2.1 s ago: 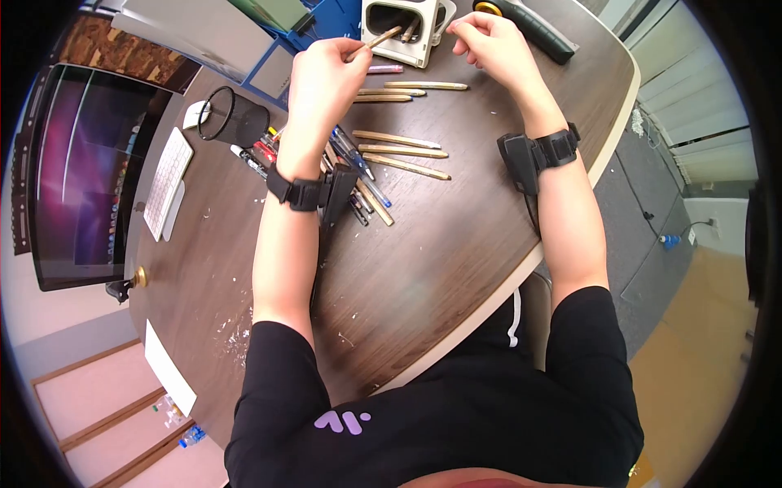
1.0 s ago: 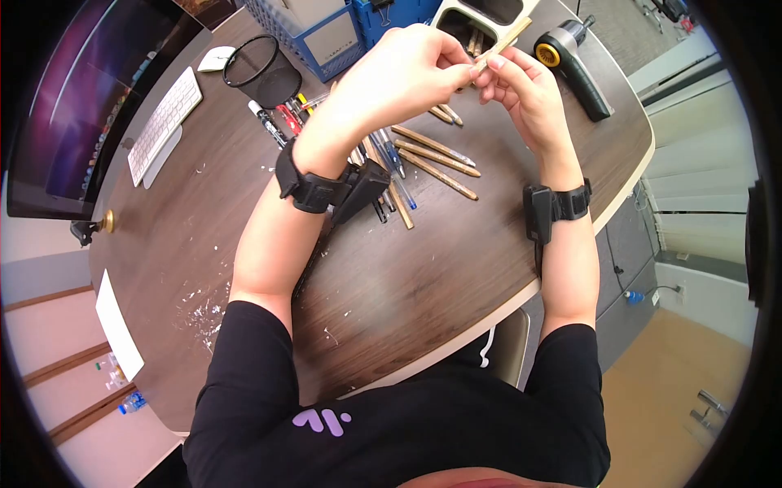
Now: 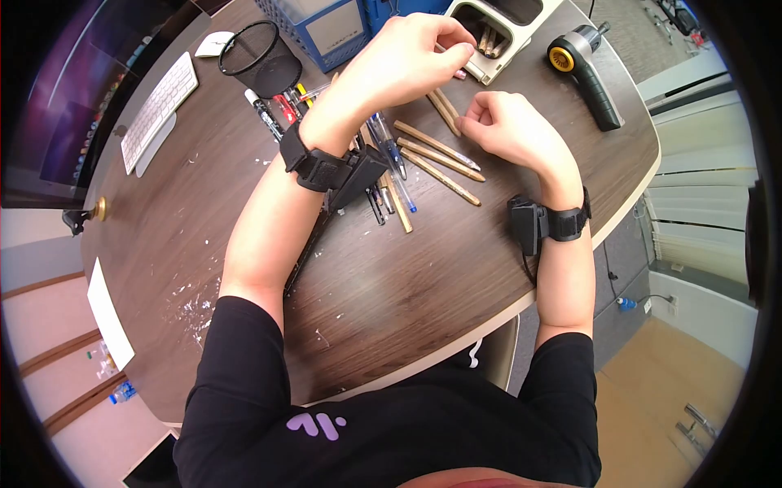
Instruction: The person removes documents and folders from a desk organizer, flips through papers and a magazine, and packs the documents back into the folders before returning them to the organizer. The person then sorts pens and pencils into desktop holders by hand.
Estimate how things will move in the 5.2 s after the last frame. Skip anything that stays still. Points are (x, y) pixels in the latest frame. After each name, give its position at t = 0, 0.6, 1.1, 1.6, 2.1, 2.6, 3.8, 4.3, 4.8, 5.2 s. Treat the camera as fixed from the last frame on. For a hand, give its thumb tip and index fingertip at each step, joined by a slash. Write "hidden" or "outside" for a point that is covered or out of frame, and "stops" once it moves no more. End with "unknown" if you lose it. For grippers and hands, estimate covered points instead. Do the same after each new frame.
tan wooden pen: (447, 105) (447, 105) (447, 105) (447, 105) (420, 115) (455, 76) (504, 16) hidden hidden hidden
tan wooden pen: (441, 111) (439, 117) (455, 92) (466, 41) (456, 26) hidden hidden hidden hidden hidden
tan wooden pen: (437, 145) (437, 145) (437, 145) (437, 145) (437, 145) (437, 145) (437, 145) (437, 145) (440, 143) (533, 46)
left hand: (471, 49)/(465, 38) (459, 41)/(444, 42) (451, 37)/(423, 48) (471, 59)/(455, 69) (456, 30)/(451, 16) (447, 19)/(440, 22) (488, 21)/(473, 17) (486, 1)/(475, 3) (459, 0)/(446, 17) (517, 59)/(489, 56)
right hand: (467, 120)/(478, 127) (456, 143)/(471, 146) (463, 111)/(473, 122) (458, 73)/(455, 75) (435, 124)/(461, 123) (454, 82)/(461, 104) (502, 60)/(497, 49) (450, 125)/(462, 117) (449, 145)/(458, 146) (549, 49)/(521, 45)

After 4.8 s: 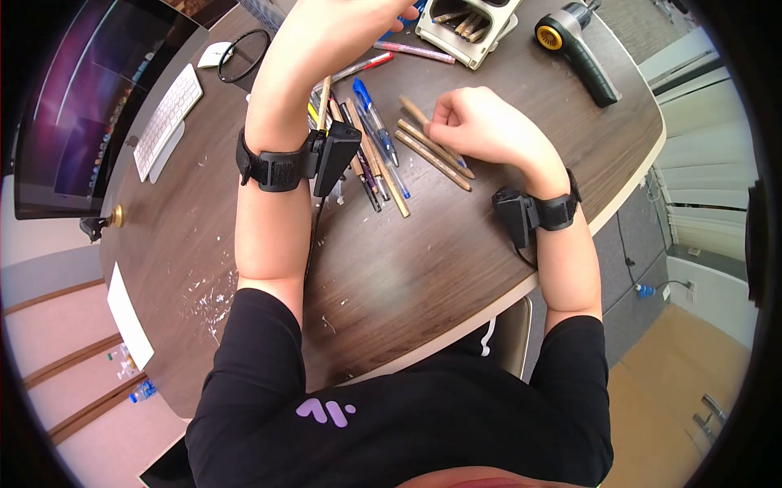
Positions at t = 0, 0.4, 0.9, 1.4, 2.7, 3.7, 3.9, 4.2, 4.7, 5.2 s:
tan wooden pen: (431, 129) (506, 23) hidden hidden hidden hidden hidden hidden hidden hidden
tan wooden pen: (434, 160) (434, 160) (434, 160) (434, 160) (436, 170) outside outside hidden hidden hidden
left hand: outside/(412, 7) (482, 36)/(461, 38) outside outside outside outside/(417, 12) outside/(418, 9) outside outside outside
right hand: (436, 129)/(447, 130) (519, 23)/(493, 23) (447, 65)/(449, 78) (442, 134)/(453, 128) (416, 145)/(441, 141) (510, 24)/(475, 22) (504, 24)/(472, 23) (492, 23)/(464, 27) (387, 136)/(406, 129) (398, 132)/(418, 135)

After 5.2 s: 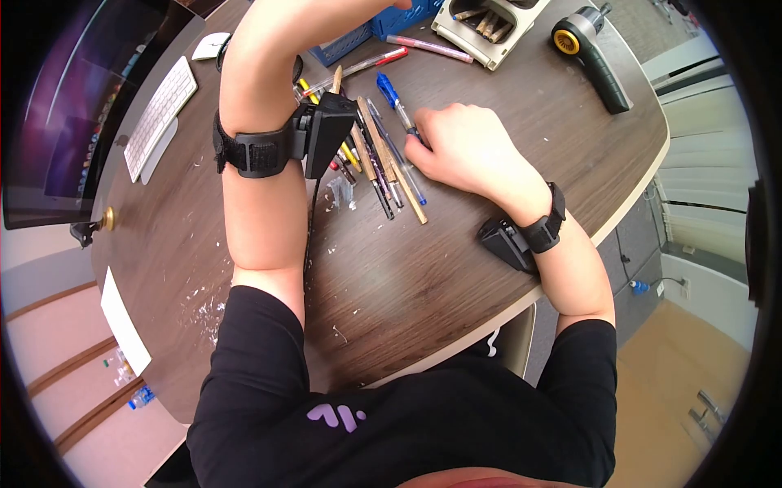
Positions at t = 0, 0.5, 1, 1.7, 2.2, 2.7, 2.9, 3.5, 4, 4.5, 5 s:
tan wooden pen: (376, 139) (376, 139) (374, 142) outside outside hidden hidden hidden hidden hidden hidden
tan wooden pen: (336, 85) (336, 85) (336, 85) (336, 85) (336, 85) (336, 85) (336, 85) outside outside hidden hidden
tan wooden pen: (408, 192) (408, 192) (408, 192) (408, 192) (408, 192) (408, 192) (408, 192) (408, 192) (408, 192) (399, 177) (417, 195)
blue-capped gel pen: (401, 112) (419, 52) hidden hidden hidden hidden hidden hidden (252, 54) stops
left hand: outside outside (195, 0)/(198, 6) outside (446, 31)/(399, 27) outside/(305, 37) (303, 0)/(278, 36) (186, 7)/(205, 46) (171, 20)/(194, 53) (288, 39)/(283, 50) (316, 313)/(328, 314)
right hand: (417, 136)/(436, 139) (423, 100)/(444, 103) (379, 174)/(416, 160) (492, 36)/(471, 50) outside (446, 34)/(433, 50) (322, 108)/(366, 106) outside outside (394, 194)/(421, 192) (434, 241)/(456, 226)

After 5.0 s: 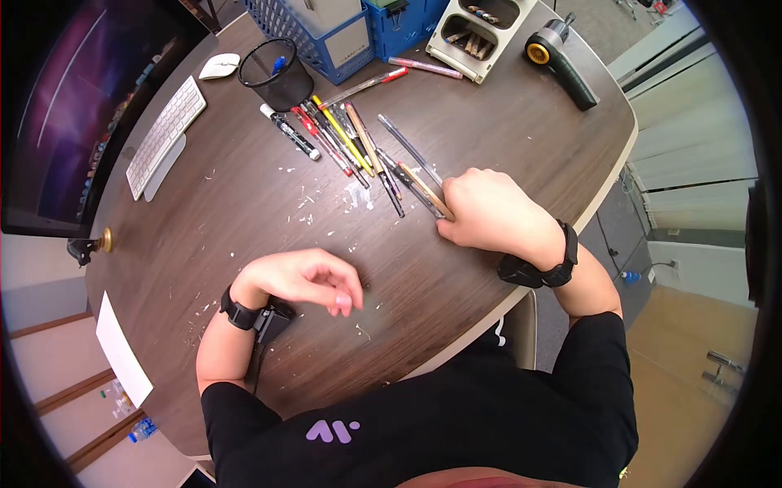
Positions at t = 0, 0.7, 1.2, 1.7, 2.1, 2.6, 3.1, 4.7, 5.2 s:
tan wooden pen: (426, 192) outside outside hidden hidden hidden hidden hidden hidden
tan wooden pen: (364, 138) (364, 138) (364, 138) (364, 138) (354, 137) (366, 129) (364, 126) outside hidden
black patterned pencil: (384, 179) (384, 179) (384, 179) (384, 179) (374, 175) (372, 144) (361, 127) (346, 262) (346, 262)
left hand: (349, 300)/(358, 303) (334, 260)/(350, 277) (334, 255)/(350, 277) (335, 254)/(349, 277) (336, 255)/(352, 276) (337, 254)/(352, 276) (337, 254)/(352, 275) (336, 253)/(351, 276) (336, 253)/(356, 271)
right hand: (448, 226)/(466, 212) (547, 3)/outside outside (414, 118)/(418, 112) (365, 163)/(386, 157) (384, 147)/(397, 144) (383, 137)/(400, 122) outside (504, 22)/(512, 7)

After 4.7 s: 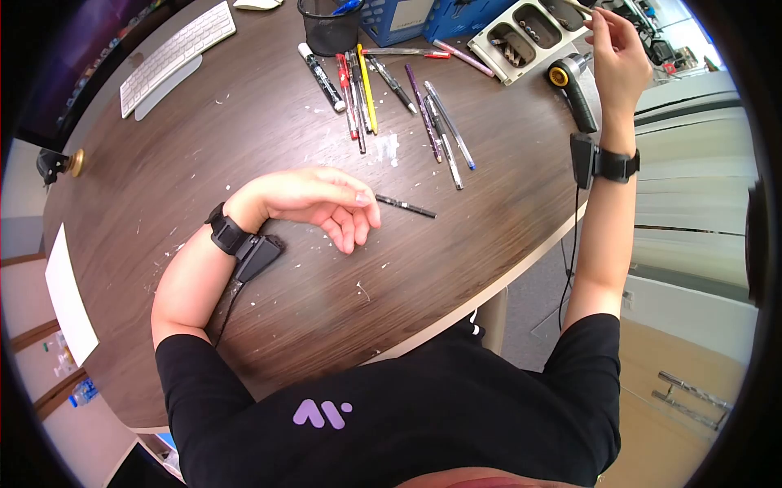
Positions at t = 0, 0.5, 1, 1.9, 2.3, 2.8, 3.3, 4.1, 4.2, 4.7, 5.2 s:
black patterned pencil: (386, 200) (386, 200) (386, 200) (386, 200) (365, 169) (362, 36) (311, 19) hidden hidden hidden hidden
left hand: (367, 196)/(372, 225) (366, 196)/(378, 221) (367, 196)/(394, 198) (364, 191)/(384, 211) (365, 195)/(382, 217) stops
right hand: (597, 17)/(593, 9) (558, 44)/(566, 35) (457, 121)/(471, 125) (375, 11)/(390, 9) (394, 169)/(401, 164) (392, 29)/(387, 28) outside (439, 130)/(454, 130) (439, 121)/(454, 121) outside (402, 77)/(418, 76)

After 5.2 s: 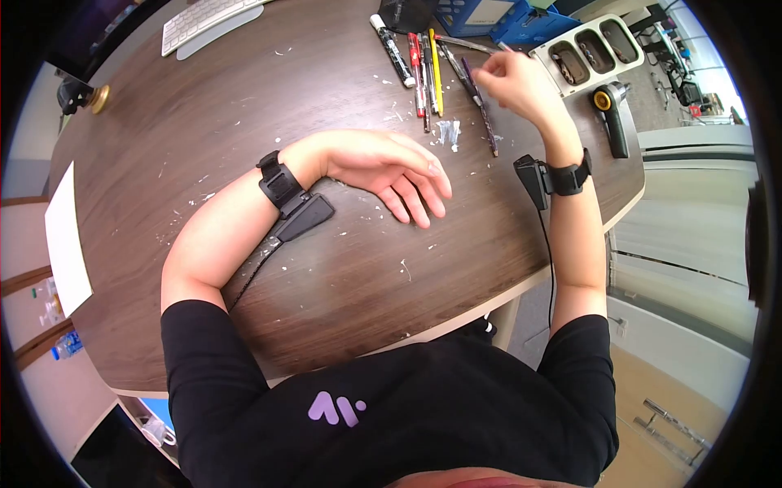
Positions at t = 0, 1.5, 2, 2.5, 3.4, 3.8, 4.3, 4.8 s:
red-capped clear pen: (470, 45) (473, 44) (485, 67) outside hidden hidden hidden hidden
pink pen: (507, 49) (507, 49) (507, 49) (507, 49) (516, 78) (525, 47) outside hidden
right hand: (478, 69)/(490, 72) (493, 71)/(499, 54) (506, 86)/(514, 81) outside (508, 62)/(518, 62) (533, 26)/(524, 36) outside (377, 53)/(395, 51)

